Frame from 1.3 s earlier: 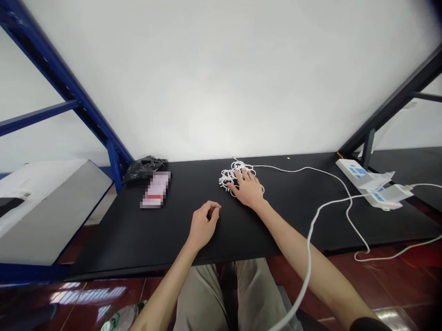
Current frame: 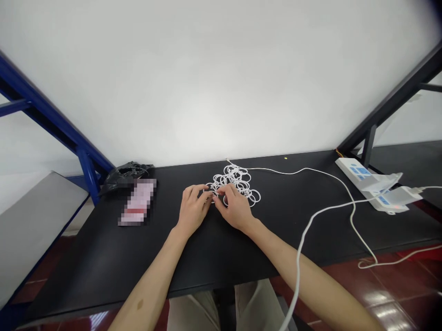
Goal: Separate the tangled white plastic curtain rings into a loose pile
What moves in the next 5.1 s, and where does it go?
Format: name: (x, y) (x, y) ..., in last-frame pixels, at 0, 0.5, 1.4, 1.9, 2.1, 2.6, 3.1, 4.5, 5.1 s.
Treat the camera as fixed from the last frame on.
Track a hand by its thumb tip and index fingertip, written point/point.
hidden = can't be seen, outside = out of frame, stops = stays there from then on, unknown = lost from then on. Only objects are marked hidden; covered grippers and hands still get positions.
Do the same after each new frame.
white plastic curtain ring: hidden (209, 194) (211, 198) (211, 195) (193, 185) (182, 188) (177, 191) stops
white plastic curtain ring: hidden hidden hidden hidden (210, 198) (212, 196) (211, 197) (180, 191) hidden
left hand: (208, 197)/(212, 195) (213, 199)/(211, 183) (216, 205)/(215, 191) (214, 203)/(213, 190) (198, 190)/(194, 177) (186, 191)/(181, 179) (213, 205)/(214, 191) (186, 193)/(179, 184) (195, 190)/(193, 180)
right hand: (215, 197)/(216, 193) (217, 195)/(213, 192) (216, 195)/(215, 196) (216, 195)/(215, 190) (212, 200)/(210, 194) (214, 202)/(205, 190) (215, 197)/(214, 194) stops

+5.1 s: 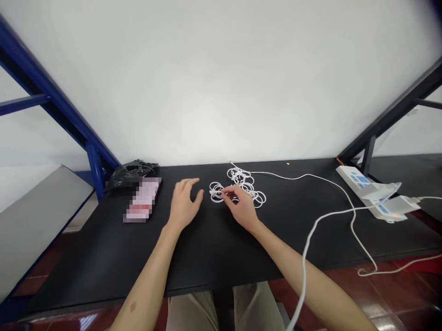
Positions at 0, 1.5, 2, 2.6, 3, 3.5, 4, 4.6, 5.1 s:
white plastic curtain ring: (227, 194) (218, 199) (218, 200) (182, 186) stops
white plastic curtain ring: hidden hidden hidden (218, 194) (217, 193) (217, 196) (216, 200) (184, 186) (182, 188)
left hand: (200, 190)/(199, 180) (223, 206)/(223, 193) (222, 207)/(223, 194) (192, 189)/(189, 178) (214, 197)/(213, 184) (216, 203)/(218, 189) (219, 205)/(221, 192) (193, 189)/(189, 176) (210, 195)/(212, 185)

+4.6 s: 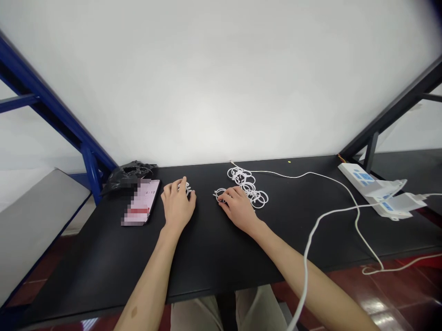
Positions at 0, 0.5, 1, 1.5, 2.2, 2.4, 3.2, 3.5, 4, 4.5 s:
white plastic curtain ring: (221, 194) (221, 194) (217, 194) (220, 203) (189, 191) (190, 192) (192, 193) (192, 193) hidden hidden
white plastic curtain ring: hidden hidden hidden (221, 192) (220, 193) (221, 193) (219, 202) (220, 203) (186, 188) hidden
left hand: (193, 190)/(189, 177) (210, 197)/(212, 186) (217, 200)/(218, 186) (223, 211)/(224, 192) (191, 191)/(187, 177) (213, 201)/(214, 181) (220, 209)/(224, 195) (221, 207)/(224, 195) (194, 193)/(189, 180) (215, 196)/(216, 189)
right hand: (221, 202)/(218, 200) (220, 200)/(220, 188) (216, 204)/(219, 186) (220, 199)/(221, 200) (222, 199)/(220, 198) (222, 194)/(221, 193) (220, 199)/(220, 200) (219, 198)/(219, 200) (228, 199)/(229, 192) (229, 191)/(224, 188)

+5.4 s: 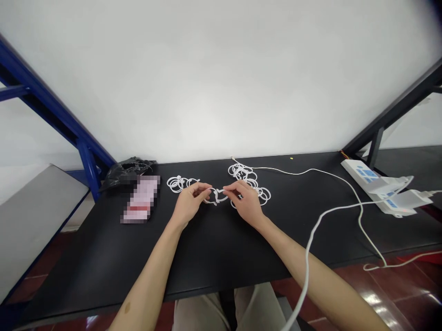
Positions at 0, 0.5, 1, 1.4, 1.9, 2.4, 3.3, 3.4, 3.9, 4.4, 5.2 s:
white plastic curtain ring: (210, 196) (203, 189) (217, 191) (220, 197) (191, 182) hidden hidden hidden hidden hidden hidden
white plastic curtain ring: (222, 196) (224, 198) (225, 199) (225, 199) (223, 199) (226, 195) (204, 186) (193, 183) hidden hidden hidden
left hand: (212, 189)/(212, 188) (203, 182)/(200, 186) (221, 196)/(220, 185) (225, 204)/(223, 188) (197, 184)/(191, 173) (210, 192)/(209, 179) (208, 190)/(209, 175) (197, 186)/(192, 171) (197, 186)/(183, 174) (209, 190)/(207, 179) (217, 211)/(218, 207)
right hand: (225, 190)/(224, 190) (218, 199)/(217, 187) (226, 190)/(225, 191) (224, 193)/(223, 195) (216, 205)/(216, 190) (222, 194)/(222, 194) (223, 192)/(221, 186) (225, 191)/(222, 188) (241, 176)/(238, 165) (242, 174)/(240, 174) (242, 179)/(239, 178)

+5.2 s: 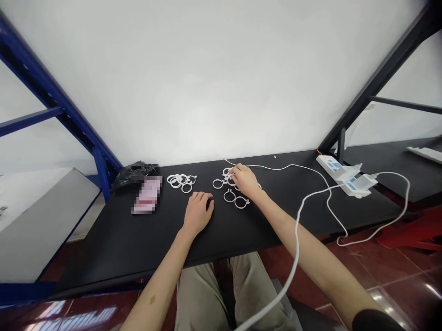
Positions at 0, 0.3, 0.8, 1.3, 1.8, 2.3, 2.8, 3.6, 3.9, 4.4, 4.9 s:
white plastic curtain ring: hidden hidden (217, 196) (215, 196) (205, 193) (206, 194) (204, 198) (214, 199) (216, 199) (179, 189) (179, 191)
left hand: (212, 201)/(213, 198) (211, 201)/(213, 198) (215, 202)/(214, 194) (214, 202)/(215, 197) (209, 197)/(203, 194) (208, 196)/(205, 189) (202, 193)/(204, 194) (212, 198)/(213, 192) (218, 203)/(218, 193) (187, 189)/(185, 180) (205, 197)/(208, 185)
right hand: (232, 175)/(230, 174) (231, 176)/(229, 176) (220, 191)/(216, 187) (215, 197)/(212, 196) (220, 194)/(212, 195) (218, 194)/(211, 193) (222, 188)/(219, 188) (215, 195)/(214, 196) (217, 193)/(216, 198) (221, 193)/(225, 187) (220, 192)/(219, 192)

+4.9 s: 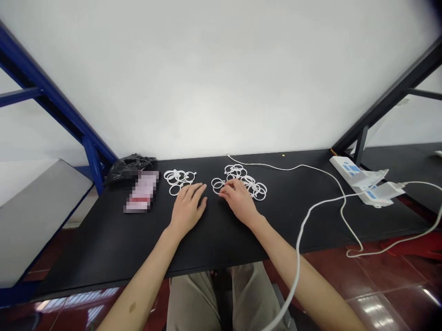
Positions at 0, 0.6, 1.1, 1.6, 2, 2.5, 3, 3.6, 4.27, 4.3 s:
white plastic curtain ring: (219, 188) (210, 198) (211, 201) (184, 186) (185, 189) (185, 189) (185, 189) hidden hidden hidden
white plastic curtain ring: (217, 183) (217, 183) (217, 183) (219, 186) (210, 193) (208, 202) (210, 204) (182, 190) hidden hidden
white plastic curtain ring: hidden hidden hidden hidden hidden (225, 186) (225, 186) (221, 190) (201, 206) (201, 206)
left hand: (204, 197)/(208, 184) (211, 203)/(212, 186) (214, 206)/(216, 191) (187, 191)/(181, 178) (210, 206)/(211, 188) (211, 208)/(212, 193) (212, 209)/(214, 195) (185, 195)/(180, 182) (198, 199)/(202, 195) (198, 199)/(203, 196)
right hand: (222, 193)/(220, 193) (215, 202)/(210, 195) (213, 199)/(211, 199) (223, 190)/(221, 189) (218, 196)/(213, 194) (212, 203)/(210, 199) (211, 203)/(210, 201) (223, 194)/(219, 194) (207, 210)/(204, 201) (208, 209)/(206, 197)

